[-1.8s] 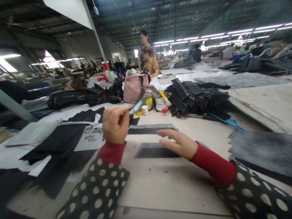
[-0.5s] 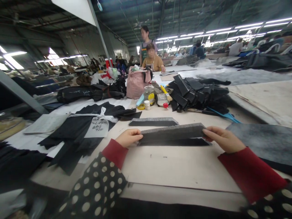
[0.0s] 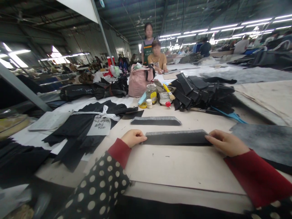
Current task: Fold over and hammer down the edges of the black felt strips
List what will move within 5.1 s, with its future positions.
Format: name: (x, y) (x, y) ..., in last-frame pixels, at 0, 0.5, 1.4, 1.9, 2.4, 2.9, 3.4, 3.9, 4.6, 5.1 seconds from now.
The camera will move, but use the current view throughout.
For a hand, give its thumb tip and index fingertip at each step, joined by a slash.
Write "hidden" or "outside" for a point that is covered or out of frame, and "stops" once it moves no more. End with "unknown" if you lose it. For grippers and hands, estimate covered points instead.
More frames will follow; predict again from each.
black felt strip with grey edge: (176, 138) (174, 139) (171, 139) (172, 138) (171, 139) (167, 139) (166, 138) stops
left hand: (148, 138)/(143, 141) (148, 138)/(143, 141) (149, 138)/(143, 141) (148, 138)/(149, 138) (142, 136)/(147, 137) (205, 143)/(206, 143) (203, 144)/(206, 144) (202, 145)/(203, 142) (203, 145)/(203, 141) (206, 146)/(202, 143)
right hand: (206, 137)/(208, 140) (206, 138)/(209, 142) (206, 140)/(209, 143) (207, 140)/(202, 136) (209, 143)/(202, 139) (210, 142)/(203, 139) (213, 141)/(207, 139) (214, 142)/(209, 137) (214, 138)/(213, 145) (213, 139)/(207, 142)

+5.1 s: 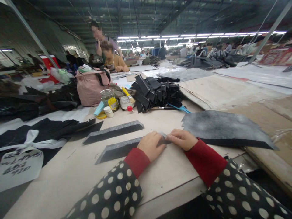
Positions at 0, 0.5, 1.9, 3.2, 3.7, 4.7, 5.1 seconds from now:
black felt strip with grey edge: (130, 147) (131, 146) (140, 147) (134, 141) (138, 147) stops
left hand: (165, 146)/(162, 143) (167, 145)/(162, 142) (124, 141)/(126, 139) (109, 163)/(112, 160) (106, 164)/(114, 162) (106, 163)/(113, 165) (107, 163)/(113, 164)
right hand: (168, 137)/(165, 140) (167, 137)/(165, 134) (165, 139)/(168, 145) (148, 135)/(150, 138) (166, 140)/(169, 142) stops

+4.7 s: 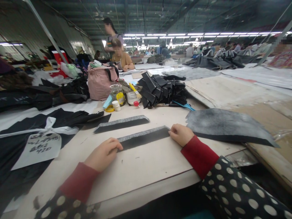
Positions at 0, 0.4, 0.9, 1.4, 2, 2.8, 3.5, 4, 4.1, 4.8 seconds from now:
black felt strip with grey edge: (143, 138) (144, 138) (141, 138) (136, 139) stops
left hand: (117, 149)/(122, 151) (117, 149)/(122, 151) (114, 150)/(121, 149) (158, 134)/(162, 136) (165, 136)/(173, 135) (165, 134)/(170, 134) (163, 132)/(169, 126) (165, 131)/(167, 130) (166, 132)/(166, 130) (164, 133)/(160, 125)
right hand: (171, 132)/(173, 134) (171, 132)/(173, 134) (170, 133)/(167, 134) (170, 135)/(166, 133) (174, 128)/(173, 131) (174, 133)/(170, 131) (172, 134)/(169, 133) (173, 134)/(170, 134) (174, 136)/(171, 136) (165, 128)/(166, 129)

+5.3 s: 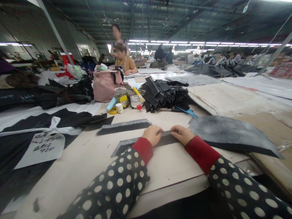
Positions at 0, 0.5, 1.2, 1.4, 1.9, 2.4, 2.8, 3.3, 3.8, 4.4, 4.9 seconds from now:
black felt strip with grey edge: (142, 141) (143, 142) (153, 143) (154, 142) (154, 142) (152, 143) (150, 143) (147, 144) (145, 144) (146, 143) (148, 143)
left hand: (160, 134)/(163, 133) (161, 135)/(164, 135) (156, 136)/(161, 136) (152, 137)/(157, 136) (153, 137)/(157, 139) (145, 138)/(151, 137) (145, 138)/(151, 140) (137, 140)/(143, 140) (131, 141)/(138, 139) (125, 144)/(134, 144) (123, 145)/(130, 147)
right hand: (172, 133)/(170, 133) (173, 135)/(166, 134) (167, 138)/(168, 137) (165, 137)/(166, 137) (163, 138)/(161, 139) (157, 138)/(158, 138) (154, 141)/(155, 142) (152, 140)/(147, 139) (143, 142)/(146, 141) (140, 144)/(139, 146) (136, 145)/(135, 147)

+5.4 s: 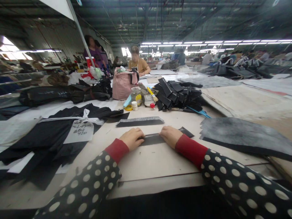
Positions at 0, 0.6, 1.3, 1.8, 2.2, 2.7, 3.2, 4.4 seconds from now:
black felt strip with grey edge: (157, 139) (168, 170) (168, 166) (167, 168) (168, 168) (168, 169) (167, 170) (176, 138)
left hand: (143, 140)/(145, 138) (152, 134)/(154, 130) (149, 132)/(154, 131) (150, 134)/(153, 134) (147, 129)/(153, 128) (155, 136)/(159, 132) (155, 135)/(159, 136) (155, 135)/(154, 137)
right hand: (161, 135)/(161, 137) (164, 143)/(163, 140) (159, 135)/(155, 132) (159, 136)/(156, 136) (159, 136)/(157, 136) (163, 132)/(161, 131) (165, 134)/(160, 135) (170, 134)/(165, 133)

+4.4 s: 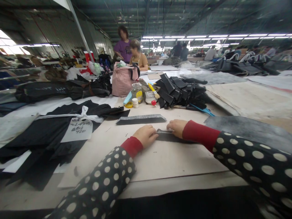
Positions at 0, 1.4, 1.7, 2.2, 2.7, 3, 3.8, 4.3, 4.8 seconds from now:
black felt strip with grey edge: (179, 137) (185, 133) (187, 133) (167, 134) (159, 133) (158, 133) (167, 135) (166, 139) (165, 139)
left hand: (157, 135)/(156, 136) (157, 134)/(157, 134) (159, 136)/(158, 133) (162, 128)/(165, 126) (180, 133)/(183, 133) (180, 134)/(181, 136) (172, 137)/(173, 132) (166, 140)/(168, 136) (166, 141)/(168, 139)
right hand: (172, 133)/(167, 132) (163, 134)/(161, 135) (163, 134)/(160, 133) (191, 131)/(187, 128) (189, 135)/(184, 132) (188, 134)/(185, 135) (185, 134)/(182, 133) (173, 137)/(167, 138) (172, 138)/(169, 139)

